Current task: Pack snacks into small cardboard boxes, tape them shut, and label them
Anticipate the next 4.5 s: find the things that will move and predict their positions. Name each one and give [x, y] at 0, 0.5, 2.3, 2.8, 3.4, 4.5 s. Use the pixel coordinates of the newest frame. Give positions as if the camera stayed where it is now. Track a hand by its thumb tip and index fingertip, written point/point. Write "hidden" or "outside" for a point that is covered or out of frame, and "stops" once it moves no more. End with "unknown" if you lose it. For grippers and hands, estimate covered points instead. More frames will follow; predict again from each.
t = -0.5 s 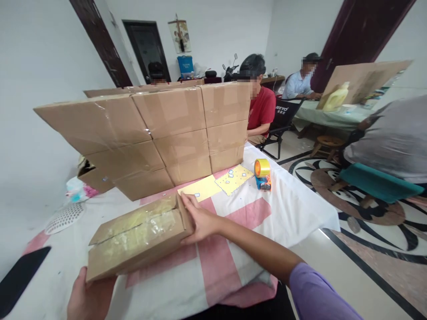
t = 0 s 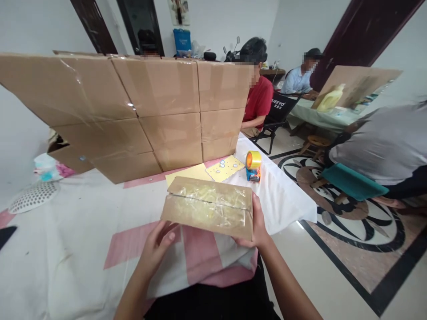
small taped cardboard box: [208, 208] [220, 218] [160, 248] [160, 237] [161, 263] [161, 263]
small blue-bordered white label sticker: hidden hidden [183, 179] [201, 179] hidden hidden
left hand: [174, 230]/[175, 214] [173, 237]/[177, 214] [127, 280]/[126, 296] [131, 269]/[134, 272] unknown
right hand: [232, 237]/[251, 196] [246, 235]/[248, 209] [187, 181]/[184, 182] [198, 183]/[196, 181] outside/[214, 292] unknown

